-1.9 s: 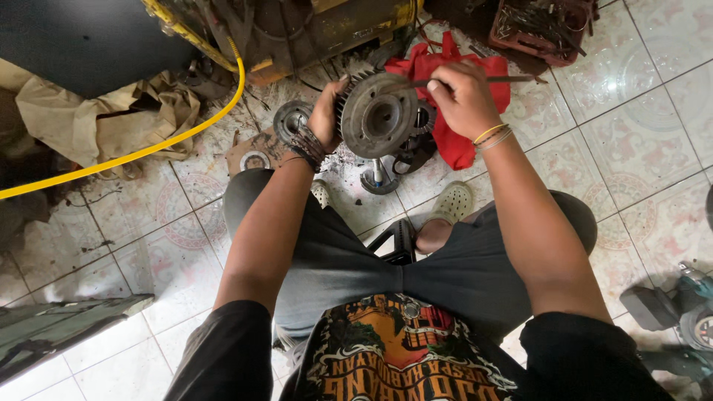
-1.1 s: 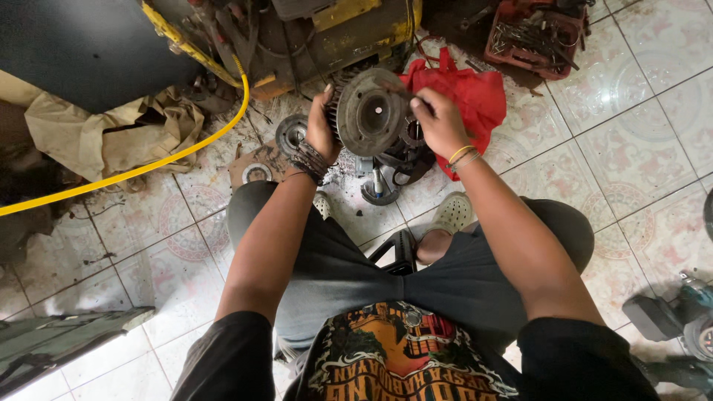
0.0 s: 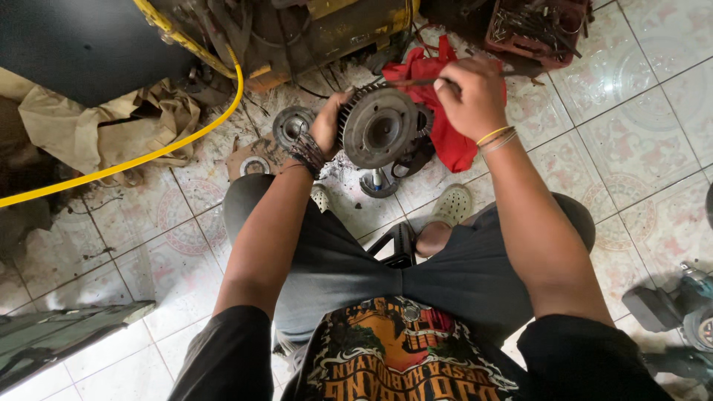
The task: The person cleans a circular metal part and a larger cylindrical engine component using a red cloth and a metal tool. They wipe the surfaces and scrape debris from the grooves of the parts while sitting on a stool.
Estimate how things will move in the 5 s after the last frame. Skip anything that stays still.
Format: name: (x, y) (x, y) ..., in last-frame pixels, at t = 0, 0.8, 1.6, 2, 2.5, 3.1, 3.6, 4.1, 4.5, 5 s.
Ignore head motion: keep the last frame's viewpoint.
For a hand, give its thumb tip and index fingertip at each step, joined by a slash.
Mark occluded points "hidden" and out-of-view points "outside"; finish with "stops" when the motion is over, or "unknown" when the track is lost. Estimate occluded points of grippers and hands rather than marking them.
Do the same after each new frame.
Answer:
round finned metal cylinder head: (378, 127) (364, 99) (323, 70) (320, 71) (320, 70) (342, 79) (330, 74) (330, 75) (338, 84) (330, 77)
long thin metal blade: (459, 78) (437, 102) (407, 154) (407, 154) (428, 119) (430, 128) (413, 145) (450, 129) (430, 130) (418, 147)
left hand: (350, 93)/(363, 110) (328, 75)/(353, 86) (273, 75)/(305, 70) (273, 75)/(304, 72) (273, 70)/(303, 71) (317, 77)/(314, 50) (296, 71)/(294, 53) (301, 75)/(301, 57) (323, 79)/(318, 66) (305, 75)/(304, 64)
right hand: (439, 82)/(441, 96) (414, 99)/(414, 108) (383, 138)/(385, 151) (386, 137)/(387, 151) (407, 117)/(408, 119) (407, 114)/(408, 115) (394, 129)/(389, 127) (421, 117)/(418, 121) (406, 124)/(407, 128) (396, 139)/(403, 146)

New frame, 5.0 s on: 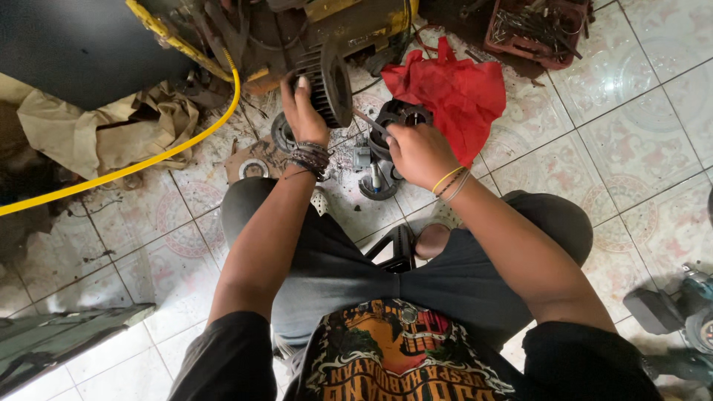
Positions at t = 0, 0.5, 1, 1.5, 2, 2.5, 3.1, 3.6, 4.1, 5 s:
round finned metal cylinder head: (326, 85) (325, 80) (355, 99) (365, 109) (373, 118) (375, 129) (368, 120) (342, 91) stops
long thin metal blade: (414, 154) (417, 138) (448, 87) (450, 85) (464, 78) (465, 77) (472, 75) (456, 103) (442, 119) (421, 145)
left hand: (301, 83)/(300, 71) (283, 73)/(304, 72) (318, 85)/(329, 73) (340, 88)/(349, 75) (345, 99)/(362, 89) (354, 105)/(352, 92) (337, 94)/(359, 92) (296, 79)/(322, 79) (292, 84)/(316, 77) (309, 88)/(314, 72)
right hand: (392, 146)/(399, 153) (396, 142)/(389, 138) (432, 95)/(420, 89) (430, 96)/(416, 88) (442, 84)/(450, 96) (439, 84)/(449, 101) (430, 88)/(438, 96) (415, 101)/(418, 104) (416, 110)/(411, 108) (395, 138)/(392, 136)

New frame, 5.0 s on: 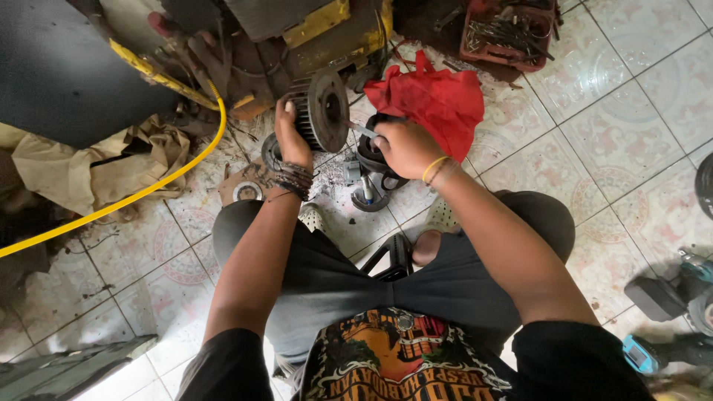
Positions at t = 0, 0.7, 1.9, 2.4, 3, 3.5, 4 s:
long thin metal blade: (407, 153) (433, 137) (458, 107) (457, 129) (451, 120) (446, 123) (443, 137)
left hand: (293, 108)/(297, 92) (285, 103)/(311, 104) (292, 98)/(312, 100) (306, 105)/(304, 92) (293, 102)/(316, 109) (296, 104)/(321, 111) (299, 103)/(323, 110)
right hand: (381, 148)/(378, 147) (397, 131)/(391, 122) (406, 109)/(405, 109) (412, 123)/(413, 126) (410, 118)/(405, 112) (400, 123)/(399, 124) (393, 140)/(394, 142)

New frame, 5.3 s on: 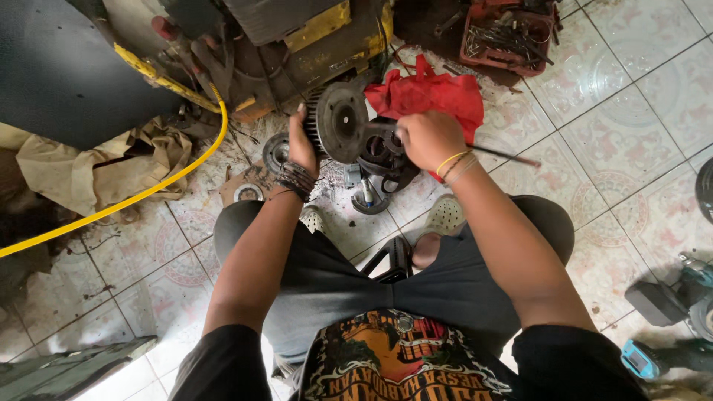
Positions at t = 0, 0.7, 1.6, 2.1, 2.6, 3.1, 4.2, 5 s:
round finned metal cylinder head: (338, 121) (330, 116) (339, 116) (336, 115) (346, 126) (340, 119) (338, 122) (392, 133)
long thin metal blade: (451, 141) (412, 128) (427, 135) (452, 123) (471, 115) (436, 132) (445, 135) (446, 145)
left hand: (308, 106)/(325, 110) (294, 103)/(313, 107) (304, 101)/(322, 104) (298, 98)/(316, 100) (322, 118)/(325, 102) (312, 107)/(312, 94) (320, 112)/(323, 102) (381, 113)/(380, 123)
right hand: (405, 141)/(404, 144) (378, 137)/(378, 139) (393, 153)/(386, 153) (416, 136)/(412, 131) (430, 116)/(427, 112) (402, 135)/(413, 152) (406, 135)/(407, 143) (428, 135)/(424, 117)

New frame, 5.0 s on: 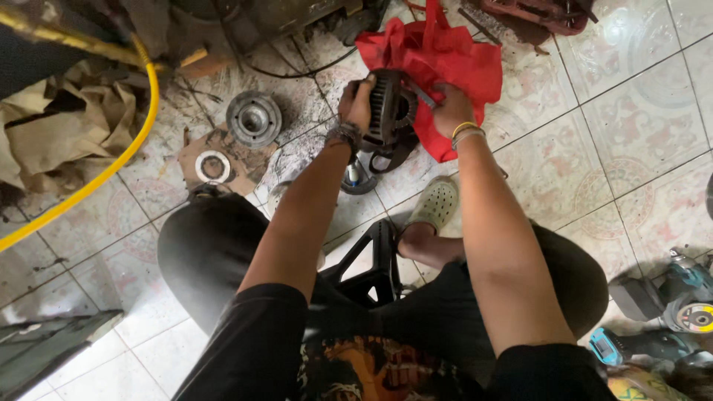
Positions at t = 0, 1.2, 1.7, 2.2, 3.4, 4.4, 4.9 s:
round finned metal cylinder head: (387, 107) (461, 85) (459, 87) (479, 106) (458, 101) (429, 96) (429, 96)
long thin metal blade: (451, 123) (486, 145) (482, 155) (509, 149) (542, 181) (475, 122) (336, 116)
red cloth bag: (440, 72) (481, 75) (490, 83) (501, 90) (459, 101) stops
left hand: (373, 80)/(371, 90) (453, 52)/(457, 71) (438, 46)/(441, 58) (487, 77)/(459, 91) (461, 88)/(414, 81) (429, 114)/(412, 93) (249, 149)/(233, 141)
right hand: (430, 109)/(427, 83) (484, 130)/(474, 126) (483, 126)/(476, 119) (504, 119)/(504, 124) (507, 158)/(498, 172) (477, 113)/(479, 111) (331, 116)/(332, 114)

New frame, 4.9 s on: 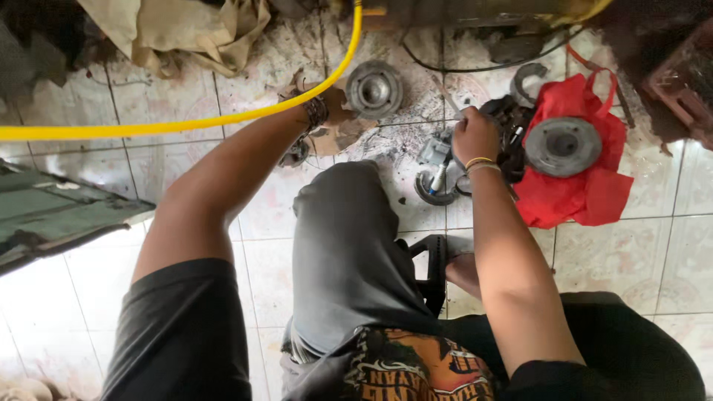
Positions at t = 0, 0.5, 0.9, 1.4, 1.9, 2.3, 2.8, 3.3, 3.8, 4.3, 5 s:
round finned metal cylinder head: (373, 89) (376, 93) (383, 95) (390, 108) (393, 114) (370, 107) (418, 136) (467, 137) (490, 126) (476, 128) (469, 108)
long thin metal blade: (466, 125) (410, 115) (412, 111) (424, 122) (432, 128) (448, 130) (510, 155) (573, 140) (579, 154) (559, 156) (579, 179)
left hand: (373, 119)/(357, 103) (359, 77)/(338, 78) (358, 81)/(351, 89) (367, 109)/(359, 105) (390, 106)/(401, 106) (393, 140)/(362, 69) (411, 183)/(417, 80) (453, 192)/(476, 90) (486, 185)/(486, 72) (473, 124)/(484, 95) (452, 108)/(468, 93)
right hand: (462, 123)/(462, 120) (407, 108)/(404, 108) (414, 101)/(409, 98) (422, 115)/(422, 111) (430, 123)/(427, 123) (445, 120)/(436, 117) (492, 153)/(486, 147) (573, 146)/(560, 144) (581, 151)/(566, 145) (546, 153)/(543, 138) (539, 169)/(533, 154)

